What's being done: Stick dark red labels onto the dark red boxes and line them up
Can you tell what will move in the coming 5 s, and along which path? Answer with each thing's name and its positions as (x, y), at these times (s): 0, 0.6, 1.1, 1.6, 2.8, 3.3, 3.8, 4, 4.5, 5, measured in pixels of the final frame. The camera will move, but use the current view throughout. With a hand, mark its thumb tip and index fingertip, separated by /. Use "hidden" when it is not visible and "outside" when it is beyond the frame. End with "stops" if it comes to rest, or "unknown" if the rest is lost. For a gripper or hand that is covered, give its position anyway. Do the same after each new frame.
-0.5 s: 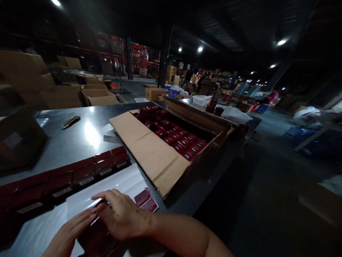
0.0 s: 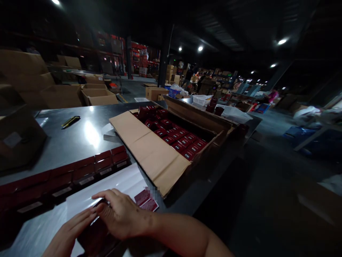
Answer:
dark red box: (96, 230) (83, 223) (95, 206) (71, 207) (105, 217) stops
right hand: (93, 210)/(92, 196) (102, 193)/(95, 189) (95, 208)/(101, 184) (123, 192)/(117, 182) (138, 224)/(134, 205) (137, 224)/(138, 210) (137, 223)/(139, 207) (137, 224)/(139, 211) (137, 226)/(142, 214) (138, 224)/(141, 208)

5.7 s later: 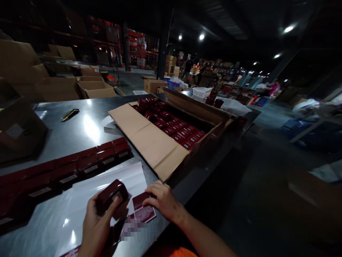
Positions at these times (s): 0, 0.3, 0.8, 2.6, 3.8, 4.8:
dark red label: (140, 201) (140, 201) (140, 201) (136, 202) (106, 157) (111, 194)
right hand: (141, 206)/(144, 195) (141, 206)/(144, 196) (140, 206)/(144, 196) (146, 199)/(138, 200) (117, 195)/(119, 155) (116, 186)/(122, 185)

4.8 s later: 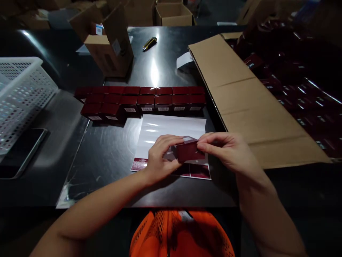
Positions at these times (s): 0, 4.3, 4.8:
dark red box: (185, 150) (195, 158) (195, 158)
right hand: (196, 146)/(199, 147) (179, 162)/(183, 134) (179, 161)/(182, 134)

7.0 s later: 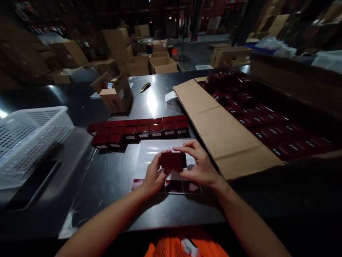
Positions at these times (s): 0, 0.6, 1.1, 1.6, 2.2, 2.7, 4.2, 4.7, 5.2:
dark red box: (173, 161) (140, 145) (130, 141) stops
white label backing sheet: (167, 163) (178, 174) (174, 174) (173, 176) (186, 164) (189, 168) (187, 168) (187, 160) (188, 165)
left hand: (170, 165)/(168, 151) (188, 196)/(177, 168) (187, 193)/(181, 165) (185, 193)/(177, 171) (175, 185)/(180, 171) (176, 189)/(179, 173) (173, 182)/(179, 168) (175, 186)/(178, 165) (176, 184)/(178, 172)
right hand: (180, 165)/(175, 148) (144, 151)/(141, 139) (129, 145)/(129, 134) (172, 146)/(173, 135) (210, 190)/(201, 178) (181, 198)/(181, 172) (185, 189)/(186, 170) (184, 184)/(183, 169) (184, 182)/(183, 173)

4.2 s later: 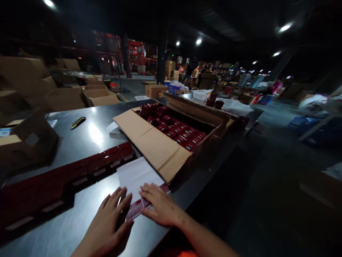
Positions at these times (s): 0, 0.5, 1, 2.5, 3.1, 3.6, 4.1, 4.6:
white label backing sheet: (139, 187) (137, 179) (139, 183) stops
dark red label: (135, 210) (135, 204) (137, 203) (136, 210) (172, 111) (154, 92) (141, 94) (131, 109)
left hand: (131, 212)/(134, 192) (133, 214)/(132, 190) (133, 211)/(134, 197) (134, 213)/(135, 196) (142, 228)/(137, 195) (147, 229)/(140, 193) (136, 204)/(140, 195) (137, 214)/(141, 195)
right hand: (142, 210)/(140, 190) (141, 205)/(137, 191) (141, 204)/(138, 195) (139, 208)/(139, 207) (164, 129)/(170, 107) (152, 111)/(155, 96) (140, 108)/(142, 101) (124, 128)/(135, 110)

